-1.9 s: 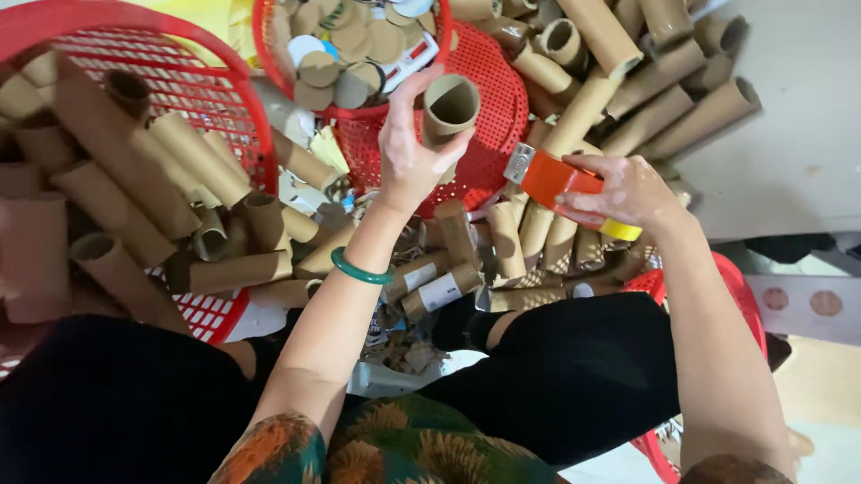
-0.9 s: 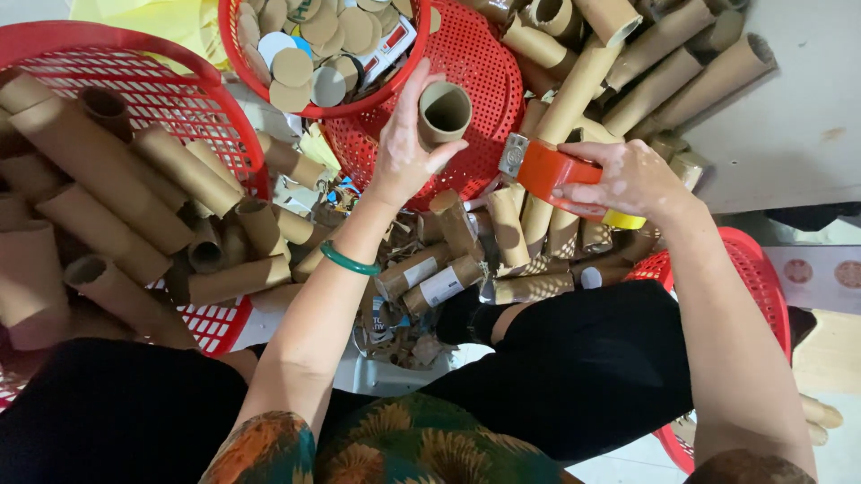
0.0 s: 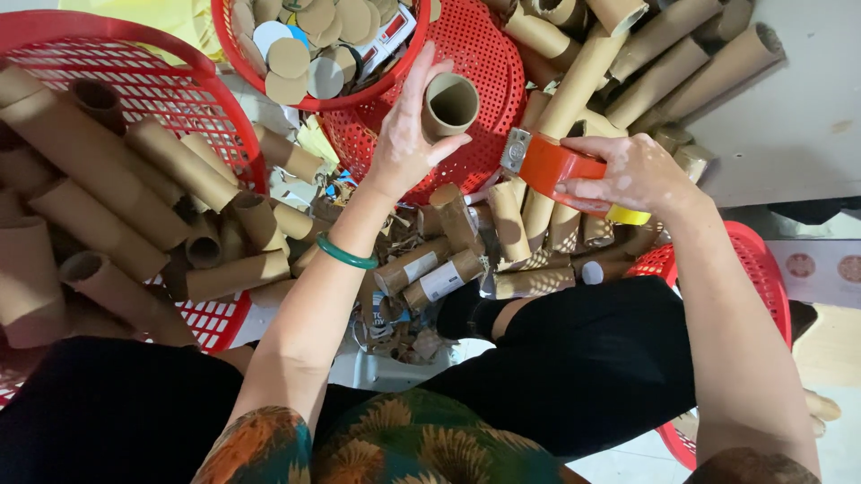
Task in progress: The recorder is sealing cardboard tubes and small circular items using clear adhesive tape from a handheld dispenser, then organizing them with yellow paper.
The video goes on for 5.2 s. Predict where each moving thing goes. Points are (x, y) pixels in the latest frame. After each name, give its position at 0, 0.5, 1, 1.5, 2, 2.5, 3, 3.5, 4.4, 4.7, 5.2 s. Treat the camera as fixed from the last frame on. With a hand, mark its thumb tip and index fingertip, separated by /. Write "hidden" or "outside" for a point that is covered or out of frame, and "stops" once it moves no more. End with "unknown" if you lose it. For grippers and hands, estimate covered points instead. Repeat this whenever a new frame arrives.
orange tape dispenser: (561, 169) (561, 170) (562, 169) (569, 172) (575, 175) (611, 130) (578, 127) (551, 154) (545, 145) (555, 154) (561, 157)
long cardboard tube: (447, 116) (440, 117) (443, 120) (443, 120) (444, 127) (428, 122) (428, 122) (428, 122) (434, 130) stops
white cardboard disc: hidden hidden hidden (421, 58) (452, 99) (443, 97) (436, 95) (436, 95) (437, 102) stops
left hand: (469, 141)/(425, 49) (464, 150)/(401, 51) (340, 85)/(318, 67) (419, 84)/(401, 9) (450, 133)/(453, 10) (457, 73)/(458, 41) (428, 29)/(437, 42) (390, 88)/(378, 99) (466, 116)/(438, 70) (465, 130)/(443, 76) (457, 149)/(436, 65)
right hand: (560, 191)/(569, 146) (562, 190)/(569, 144) (563, 190)/(569, 147) (567, 192)/(575, 149) (573, 195)/(576, 153) (645, 180)/(640, 108) (622, 177)/(615, 103) (567, 176)/(565, 125) (536, 187)/(547, 121) (552, 185)/(563, 131) (561, 183)/(573, 128)

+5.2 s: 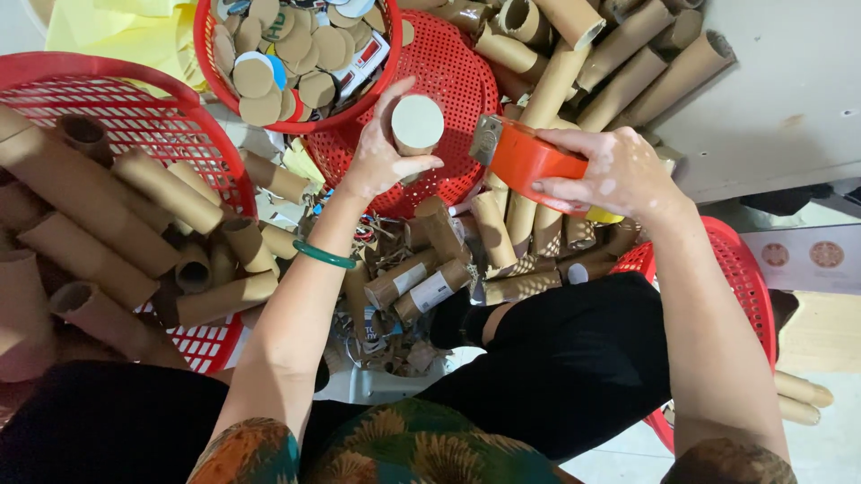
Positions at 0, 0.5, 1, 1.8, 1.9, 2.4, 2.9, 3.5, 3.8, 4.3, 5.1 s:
orange tape dispenser: (537, 164) (544, 157) (517, 150) (509, 169) (511, 174) (531, 171) (522, 195) (523, 204) (513, 208) (521, 205) (529, 204)
long cardboard tube: (414, 148) (410, 150) (410, 150) (417, 148) (421, 152) (421, 143) (418, 119) (433, 93) hidden hidden hidden
white cardboard disc: (417, 121) (414, 121) (417, 122) (421, 124) (427, 131) (423, 120) (428, 78) (445, 6) hidden hidden hidden
short cardboard tube: (248, 245) (248, 245) (248, 245) (248, 245) (248, 245) (248, 245) (248, 245) (248, 245) (248, 245) (244, 256) (306, 193)
left hand: (439, 164)/(413, 87) (406, 136)/(364, 70) (403, 79)/(417, 82) (430, 113)/(417, 86) (454, 122)/(438, 102) (441, 110)/(425, 91) (430, 167)/(396, 136) (442, 164)/(426, 151) (375, 109)/(325, 78) (286, 240)/(242, 239) (337, 194)/(288, 180)
right hand: (538, 188)/(545, 137) (565, 186)/(559, 126) (558, 190)/(539, 118) (520, 186)/(514, 141) (522, 194)/(516, 148) (503, 225)/(504, 165) (518, 223)/(521, 170) (523, 225)/(526, 178) (515, 229)/(520, 181) (523, 223)/(523, 176) (534, 219)/(534, 174)

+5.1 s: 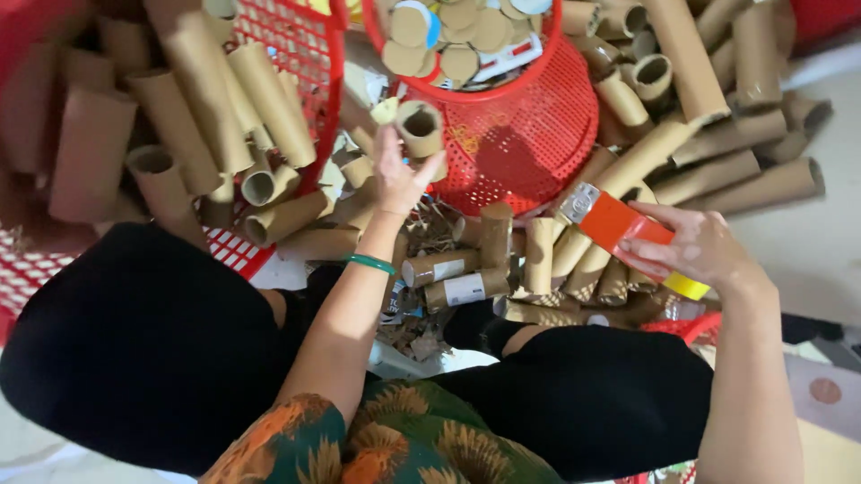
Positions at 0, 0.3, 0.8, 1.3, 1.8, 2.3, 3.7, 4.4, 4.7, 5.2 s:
orange tape dispenser: (626, 233) (640, 241) (646, 242) (641, 240) (646, 242) (650, 243) (650, 238) (651, 205) (662, 221) (598, 209)
short cardboard tube: (422, 138) (517, 140) (523, 151) (523, 147) (529, 152) (529, 152) (536, 153) (530, 156) stops
left hand: (438, 152)/(401, 120) (519, 165)/(505, 116) (513, 175)/(510, 124) (515, 174)/(510, 120) (477, 101)/(466, 67) (454, 64)/(451, 41) (542, 165)/(540, 110) (555, 123)/(567, 126) (514, 89)/(516, 96) (489, 133)/(492, 117)
right hand: (629, 248)/(638, 207) (639, 255)/(650, 216) (642, 258)/(654, 219) (640, 257)/(651, 217) (645, 257)/(653, 217) (646, 260)/(656, 218) (653, 261)/(655, 215) (673, 244)/(670, 185) (688, 248)/(678, 198) (598, 223)/(597, 187)

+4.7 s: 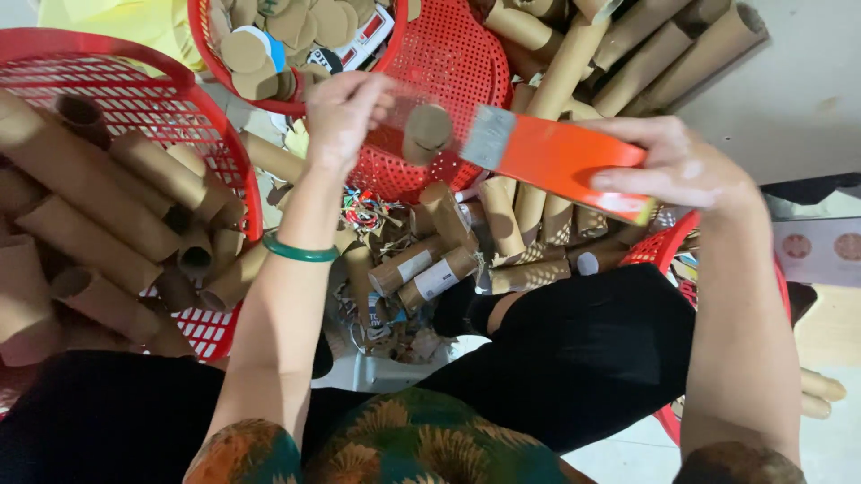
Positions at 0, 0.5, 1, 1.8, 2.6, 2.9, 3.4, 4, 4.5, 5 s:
orange tape dispenser: (562, 161) (510, 167) (525, 140) (527, 143) (525, 142) (522, 154) (525, 148) (495, 151) (514, 134) (513, 157)
brown cardboard disc: (429, 126) (429, 126) (425, 121) (410, 118) (416, 126) (412, 121) (412, 121) (412, 121) (428, 112) (435, 94)
left hand: (380, 80)/(388, 85) (392, 127)/(389, 109) (443, 141)/(405, 99) (419, 147)/(400, 97) (422, 158)/(399, 101) (396, 126)/(369, 79) (375, 93)/(386, 99) (384, 117)/(374, 104) (444, 110)/(423, 83) (432, 147)/(396, 122)
right hand: (594, 182)/(573, 131) (510, 183)/(506, 142) (504, 200)/(499, 138) (527, 172)/(535, 115) (531, 172)/(534, 114) (541, 176)/(532, 116) (561, 176)/(537, 120) (498, 167)/(495, 124) (495, 189)/(490, 128) (515, 161)/(521, 134)

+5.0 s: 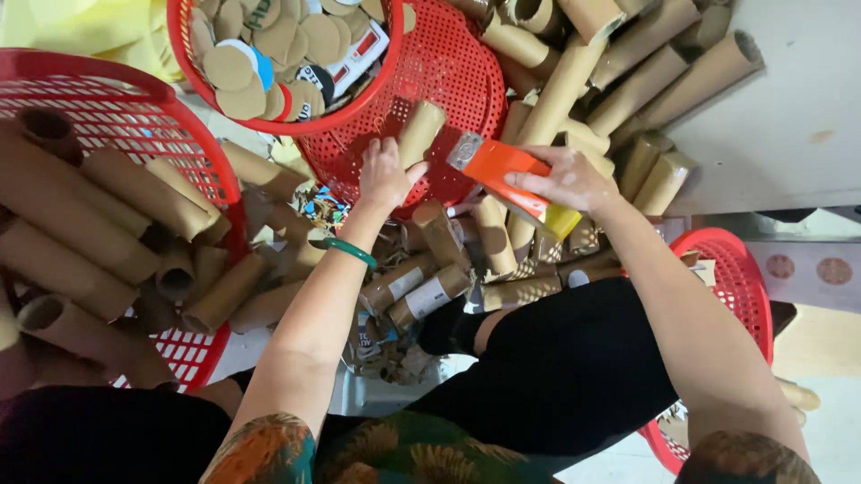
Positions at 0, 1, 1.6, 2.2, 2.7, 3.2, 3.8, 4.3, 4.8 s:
orange tape dispenser: (509, 177) (481, 159) (478, 157) (467, 156) (528, 187) (523, 150) (519, 164) (521, 166) (530, 159)
short cardboard tube: (416, 137) (402, 156) (406, 137) (408, 162) (420, 162) (406, 167) (403, 142) (419, 180) hidden
brown cardboard disc: (430, 110) hidden hidden hidden (444, 119) (394, 110) (391, 94) (424, 140) hidden
cardboard tube with ragged end: (307, 258) (307, 258) (307, 258) (307, 258) (307, 258) (307, 258) (307, 258) (307, 258) (312, 235)
left hand: (426, 163)/(390, 137) (389, 109)/(387, 110) (420, 161)/(393, 115) (428, 175)/(398, 138) (437, 172)/(406, 136) (410, 169)/(409, 144) (420, 125)/(410, 91) (444, 157)/(411, 120) unknown
right hand: (511, 182)/(517, 154) (485, 174)/(491, 137) (479, 169)/(489, 135) (469, 167)/(482, 136) (529, 201)/(532, 163) (495, 206)/(498, 140) (511, 202)/(523, 144) (512, 199)/(523, 141) (521, 183)/(535, 133)

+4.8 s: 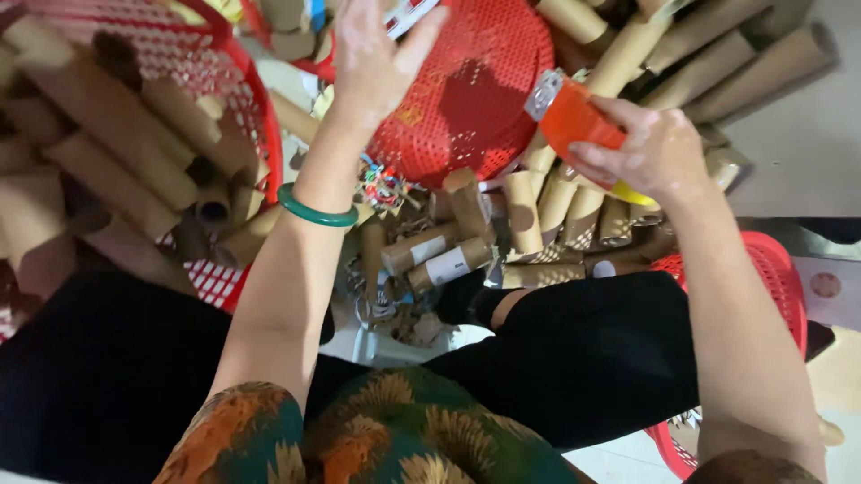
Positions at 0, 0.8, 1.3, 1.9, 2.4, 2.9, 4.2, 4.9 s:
orange tape dispenser: (585, 132) (558, 145) (585, 149) (584, 147) (580, 136) (549, 123) stops
cardboard tube with ragged end: (356, 185) (373, 140) (443, 106) (448, 111) (472, 101) (478, 104) (484, 113) (472, 117)
right hand: (572, 154)/(594, 106) (557, 160)/(567, 110) (586, 169)/(598, 123) (586, 164)/(597, 120) (573, 156)/(593, 109) (537, 145)/(563, 95) (544, 146)/(567, 99) (546, 143)/(567, 97)

